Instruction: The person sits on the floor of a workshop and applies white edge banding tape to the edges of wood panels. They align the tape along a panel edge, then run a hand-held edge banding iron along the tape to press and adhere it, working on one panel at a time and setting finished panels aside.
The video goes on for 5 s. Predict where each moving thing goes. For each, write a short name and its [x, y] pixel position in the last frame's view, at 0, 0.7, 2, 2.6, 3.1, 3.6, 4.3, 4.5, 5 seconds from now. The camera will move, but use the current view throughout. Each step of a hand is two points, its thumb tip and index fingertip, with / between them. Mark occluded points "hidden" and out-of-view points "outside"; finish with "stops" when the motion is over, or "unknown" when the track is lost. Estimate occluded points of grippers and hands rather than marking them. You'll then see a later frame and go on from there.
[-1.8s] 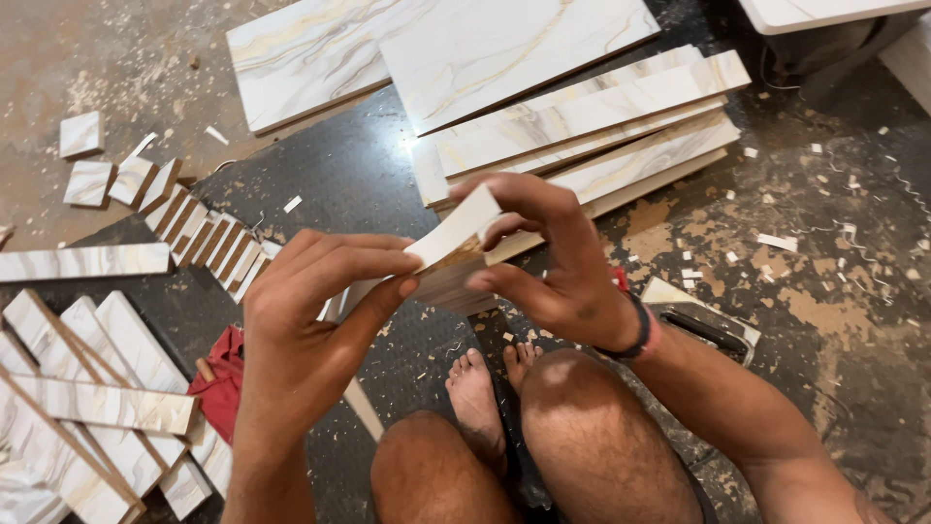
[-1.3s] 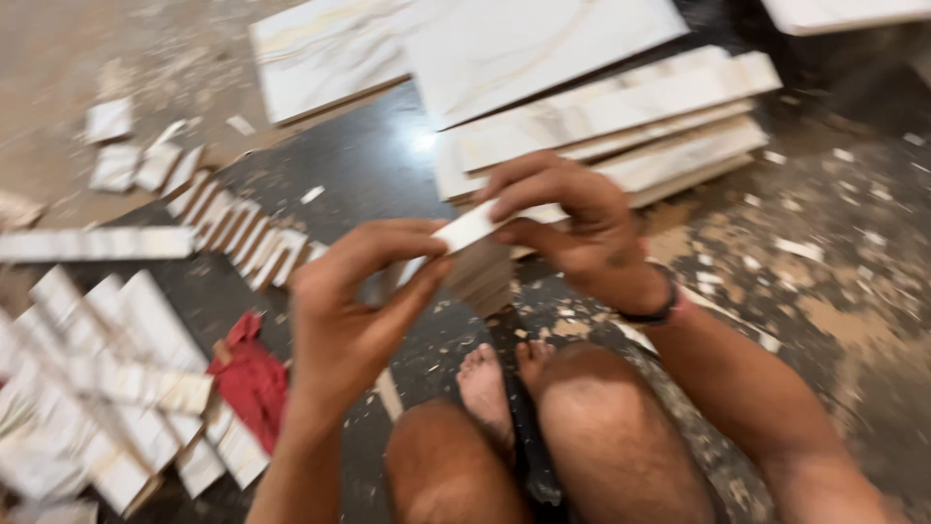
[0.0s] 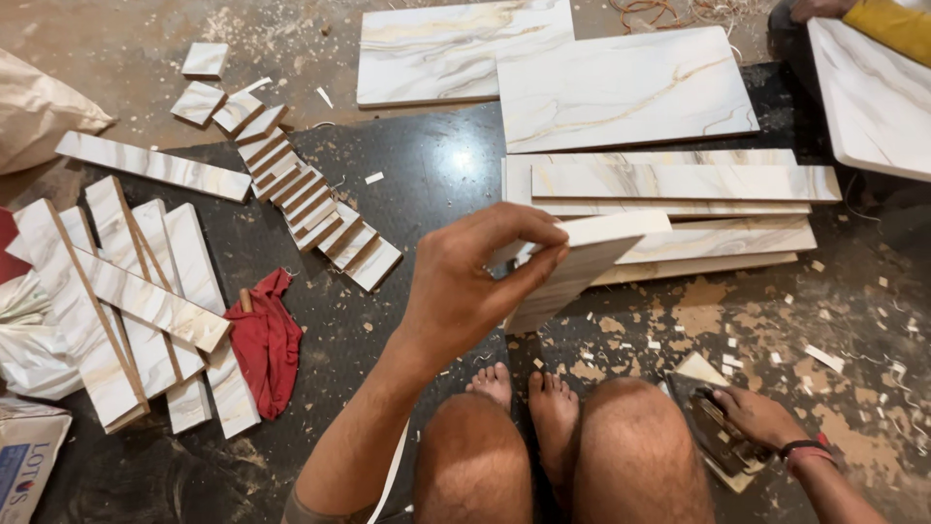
white edge banding tape: [582, 230] [587, 210] [544, 223] [524, 261] [537, 249] [540, 255] [530, 260] [534, 257] [567, 216]
old metal iron with black handle: [716, 425] [801, 239] [660, 198] [654, 187] [655, 184] [650, 200] [628, 209] [656, 205] [736, 280]
left hand: [558, 252]/[557, 240] [565, 230]/[558, 216] [588, 231]/[492, 139] [570, 245]/[562, 215] [569, 234]/[532, 198] [571, 241]/[527, 200] [563, 244]/[513, 217] [565, 248]/[522, 218] [544, 250]/[544, 226]
right hand: [705, 383]/[708, 383] [857, 145]/[811, 178] [638, 29]/[657, 20] [641, 9]/[651, 36] [642, 17]/[659, 47] [621, 30]/[653, 72] [607, 58]/[624, 70] [634, 47]/[647, 61] [743, 217]/[743, 198]

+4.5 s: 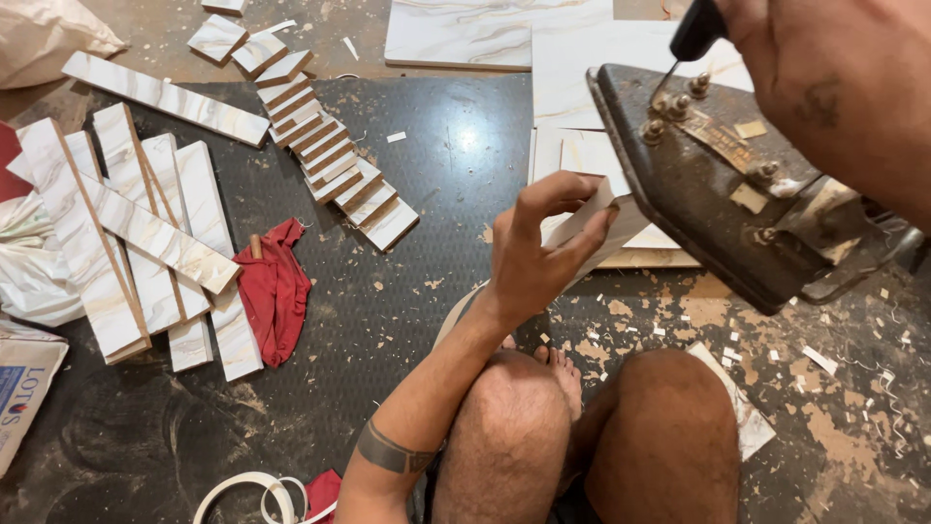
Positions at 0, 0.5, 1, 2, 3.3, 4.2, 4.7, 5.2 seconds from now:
long marble-patterned wood panel: [614, 233] [614, 229] [619, 232] [611, 235] [586, 255] [595, 256] [607, 248] [589, 261]
white edge banding tape: [579, 218] [623, 178] [626, 190] [628, 188] [478, 323] [482, 320] [491, 317] [460, 341]
old metal iron with black handle: [727, 167] [762, 267] [693, 406] [756, 407] stops
left hand: [609, 213]/[575, 176] [592, 211]/[600, 184] [594, 219]/[595, 202] [619, 208]/[607, 177] [728, 96]/[686, 77] [741, 111]/[701, 95] [764, 89]/[710, 60] [728, 163]/[687, 132]
right hand: [729, 2]/[732, 23] [777, 206]/[778, 188] [683, 376]/[685, 372] [646, 217]/[674, 151] [608, 234]/[658, 185] [686, 203]/[685, 199] [697, 177]/[668, 186] [621, 263]/[650, 206]

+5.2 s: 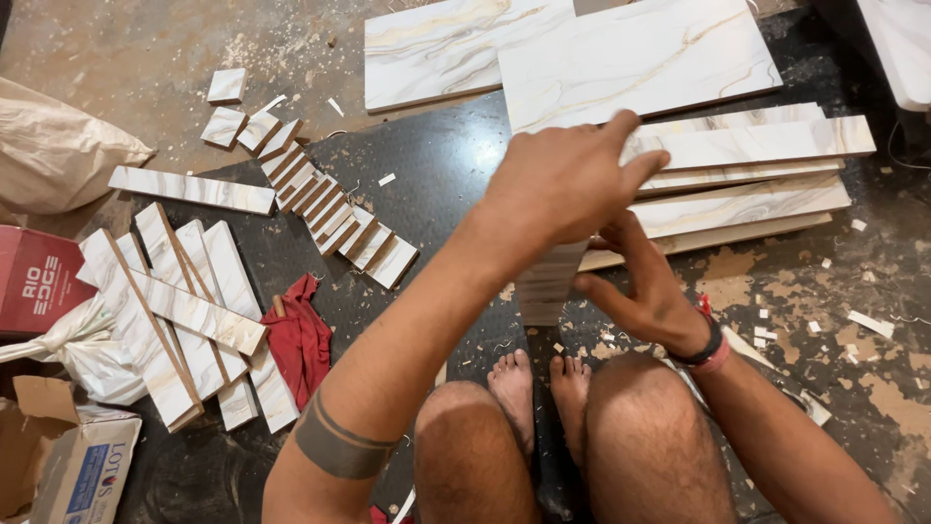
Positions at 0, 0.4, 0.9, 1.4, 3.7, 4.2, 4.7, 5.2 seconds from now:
long marble-patterned wood panel: [550, 277] [542, 281] [545, 269] [568, 238] [522, 323] [553, 312] [560, 315] [564, 316]
white edge banding tape: [441, 374] [450, 355] [450, 358] [479, 393] [400, 329] [482, 329] [468, 336] [470, 337]
left hand: [661, 156]/[627, 130] [668, 167]/[607, 150] [693, 162]/[651, 95] [573, 279]/[552, 221] [375, 322]/[382, 301] [583, 315]/[583, 294] [566, 320]/[565, 305] [566, 325]/[569, 316]
right hand: [577, 274]/[594, 213] [559, 247]/[568, 210] [569, 249]/[583, 210] [579, 243]/[580, 157] [658, 307]/[652, 296] [640, 293]/[642, 282] [651, 306]/[652, 295] [654, 311]/[654, 297]

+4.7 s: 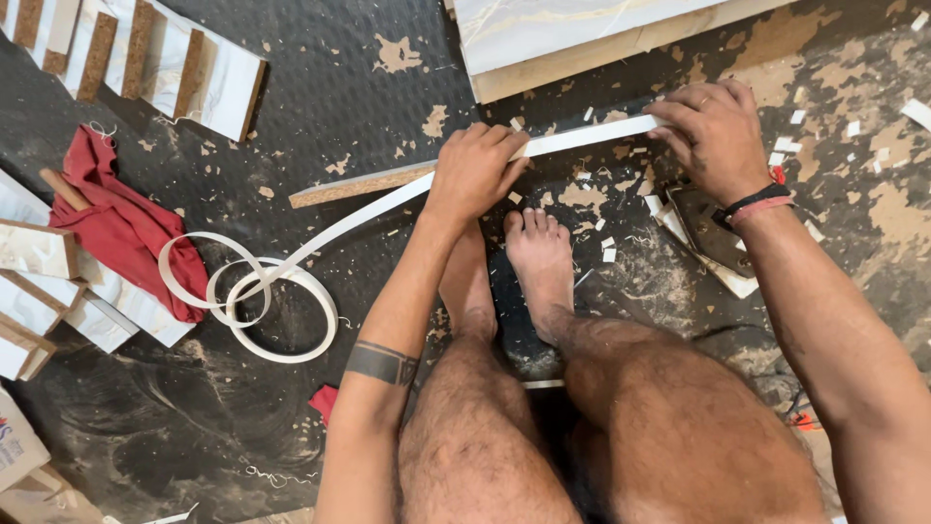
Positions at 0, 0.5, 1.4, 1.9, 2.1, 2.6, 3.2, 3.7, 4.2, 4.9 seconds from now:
long marble-patterned wood panel: [516, 151] [522, 152] [491, 158] [508, 151] [505, 152] [499, 157] [503, 155] [507, 153] stops
white edge banding tape: [393, 199] [395, 201] [415, 188] [423, 186] [422, 186] [420, 188] [423, 187] [407, 193] [389, 205] [388, 208]
old metal iron with black handle: [710, 230] [710, 230] [731, 229] [758, 111] [732, 113] [706, 112] [675, 119] [612, 118] [593, 122] [549, 132]
left hand: [525, 160]/[524, 136] [526, 168]/[530, 153] [552, 150]/[545, 142] [556, 148]/[548, 139] [557, 148]/[549, 138] [555, 147]/[551, 134] [556, 150]/[552, 133] [547, 153]/[548, 142] [516, 165]/[511, 137] [510, 167]/[499, 141]
right hand: [645, 127]/[648, 110] [647, 132]/[649, 110] [768, 208]/[768, 201] [810, 70]/[809, 91] [779, 68]/[786, 84] [744, 71]/[759, 74] [708, 77]/[724, 87] [629, 93]/[655, 94] [607, 95]/[631, 96] [557, 107]/[576, 95]

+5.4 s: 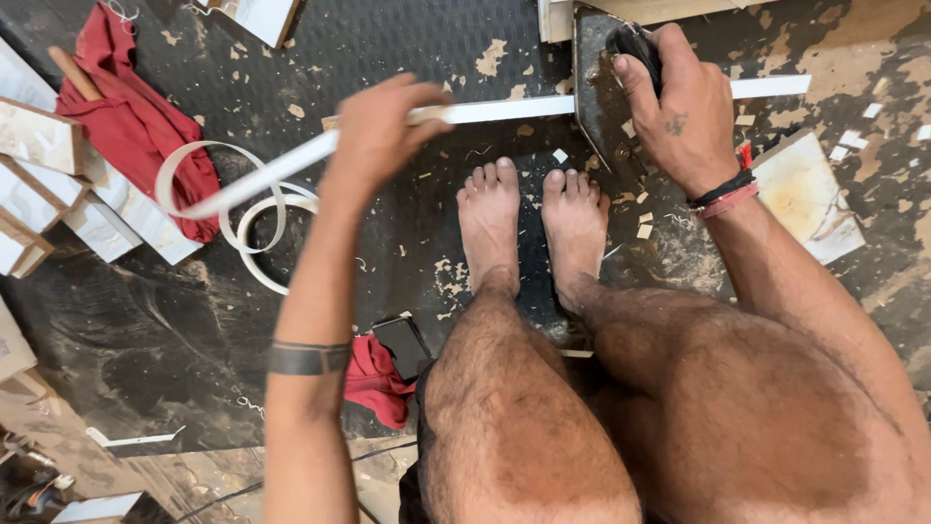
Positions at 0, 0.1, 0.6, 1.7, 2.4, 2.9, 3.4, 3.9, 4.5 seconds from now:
long marble-patterned wood panel: [560, 105] [562, 106] [561, 107] [568, 104] [530, 108] [498, 111] [559, 105] [543, 108] [560, 108]
white edge banding tape: [422, 115] [405, 118] [409, 121] [412, 121] [370, 124] [369, 123] [375, 122] [377, 121] [391, 121]
old metal iron with black handle: [610, 87] [611, 88] [607, 89] [670, 80] [552, 91] [503, 99] [697, 89] [859, 137] [827, 205]
left hand: [446, 127]/[441, 104] [396, 125]/[392, 105] [542, 126]/[543, 103] [549, 116]/[546, 103] [496, 122]/[491, 106] [492, 120]/[487, 99] [489, 121]/[482, 104] [489, 127]/[489, 96] [514, 123]/[515, 98]
right hand: [621, 58]/[646, 55] [620, 58]/[645, 55] [619, 63]/[643, 54] [694, 49]/[712, 54] [586, 61]/[612, 54] [532, 78]/[557, 57] [743, 59]/[754, 47] [896, 106]/[900, 118] [632, 137]/[659, 92]

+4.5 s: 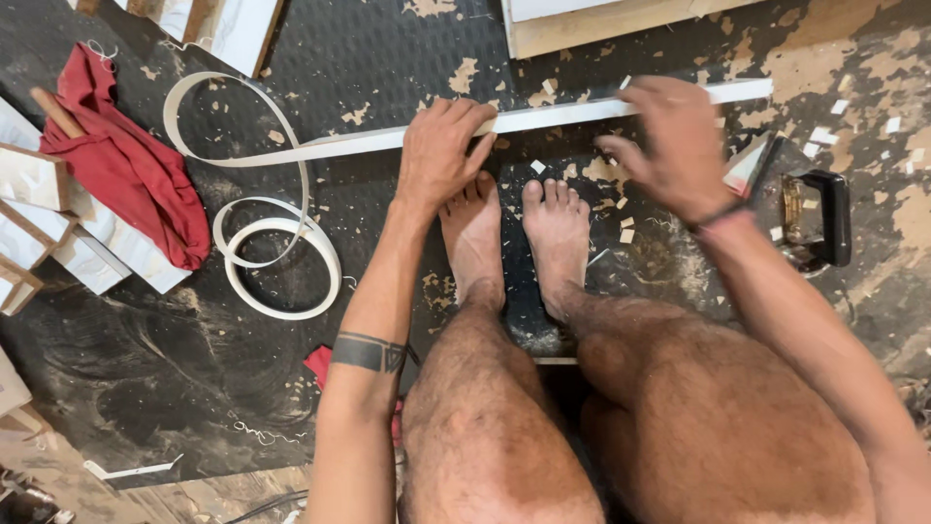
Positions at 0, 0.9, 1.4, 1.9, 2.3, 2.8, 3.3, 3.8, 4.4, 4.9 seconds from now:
long marble-patterned wood panel: [535, 119] [542, 124] [527, 128] [541, 126] [535, 126] [530, 129] [564, 121] [506, 135] [533, 131] [528, 129]
white edge banding tape: [371, 141] [383, 153] [380, 153] [388, 156] [383, 153] [390, 154] [400, 153] [397, 156] [383, 157] [383, 158]
left hand: [492, 137]/[491, 113] [511, 139]/[512, 123] [501, 145]/[500, 128] [509, 146]/[507, 129] [506, 145]/[506, 129] [508, 147]/[509, 129] [551, 156]/[553, 87] [604, 151]/[621, 74] [492, 139]/[494, 117] [498, 140]/[499, 124]
right hand: [608, 144]/[631, 99] [580, 127]/[584, 114] [512, 89]/[552, 106] [625, 53]/[630, 68] [546, 75]/[564, 91] [533, 89]/[540, 89] [689, 67]/[697, 67] [704, 70]/[695, 77] [489, 122]/[489, 80] [649, 82]/[648, 68]

